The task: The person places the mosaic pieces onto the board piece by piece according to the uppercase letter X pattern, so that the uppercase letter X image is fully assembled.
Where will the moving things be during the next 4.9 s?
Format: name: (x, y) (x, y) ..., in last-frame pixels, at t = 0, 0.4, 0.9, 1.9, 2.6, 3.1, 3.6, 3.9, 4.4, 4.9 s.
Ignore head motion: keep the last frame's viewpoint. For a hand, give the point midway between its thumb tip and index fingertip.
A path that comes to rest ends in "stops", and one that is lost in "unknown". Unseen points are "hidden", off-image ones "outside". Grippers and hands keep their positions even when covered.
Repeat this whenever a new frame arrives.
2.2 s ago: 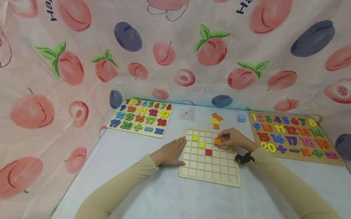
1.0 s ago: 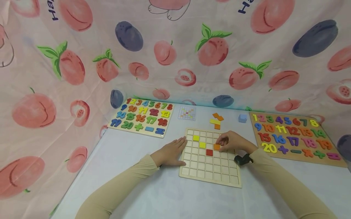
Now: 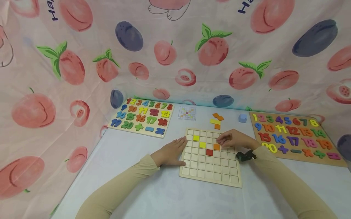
right hand: (219, 144) (221, 135) (222, 124) (220, 124) (219, 127) (219, 128) (220, 128) (220, 128) (222, 127) (224, 130)

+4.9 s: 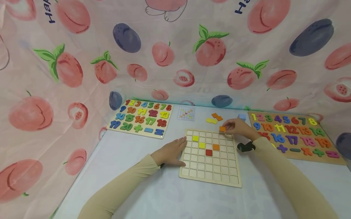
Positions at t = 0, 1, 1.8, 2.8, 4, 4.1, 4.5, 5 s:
orange square tile: (222, 128) (223, 141) stops
right hand: (223, 130) (225, 141) (224, 142) (222, 117) (221, 119) stops

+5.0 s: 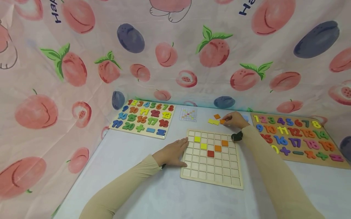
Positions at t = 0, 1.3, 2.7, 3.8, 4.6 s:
orange square tile: (223, 122) (223, 122) (211, 142) (204, 158) (203, 159)
right hand: (223, 122) (224, 123) (212, 143) (205, 160) (206, 158)

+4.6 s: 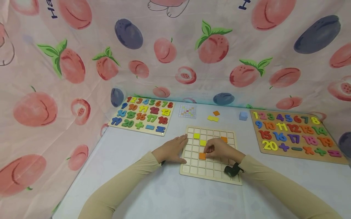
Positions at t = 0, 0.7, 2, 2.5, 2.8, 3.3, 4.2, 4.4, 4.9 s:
orange square tile: (216, 113) (216, 113) (216, 113) (216, 113) (216, 113) (216, 113) (224, 116) stops
right hand: (205, 155) (208, 149) (219, 110) (219, 109) (218, 110) (217, 113) (225, 116) stops

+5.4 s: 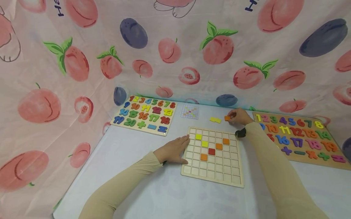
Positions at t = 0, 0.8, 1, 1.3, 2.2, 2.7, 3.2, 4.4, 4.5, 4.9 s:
orange square tile: (228, 118) (226, 119) (225, 118) (224, 118) (212, 141) (203, 154) (198, 160) stops
right hand: (229, 119) (227, 119) (226, 119) (226, 120) (213, 142) (205, 155) (200, 162) stops

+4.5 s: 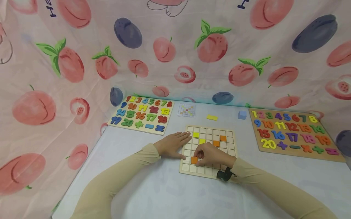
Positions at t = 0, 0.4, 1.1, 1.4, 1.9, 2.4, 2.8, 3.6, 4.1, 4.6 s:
yellow square tile: (214, 118) (214, 118) (214, 118) (214, 118) (214, 118) (214, 118) (215, 118) (217, 119) (221, 126) (218, 144)
right hand: (196, 162) (196, 162) (198, 157) (206, 142) (215, 118) (216, 116) (215, 119) (219, 120) (222, 127) (220, 145)

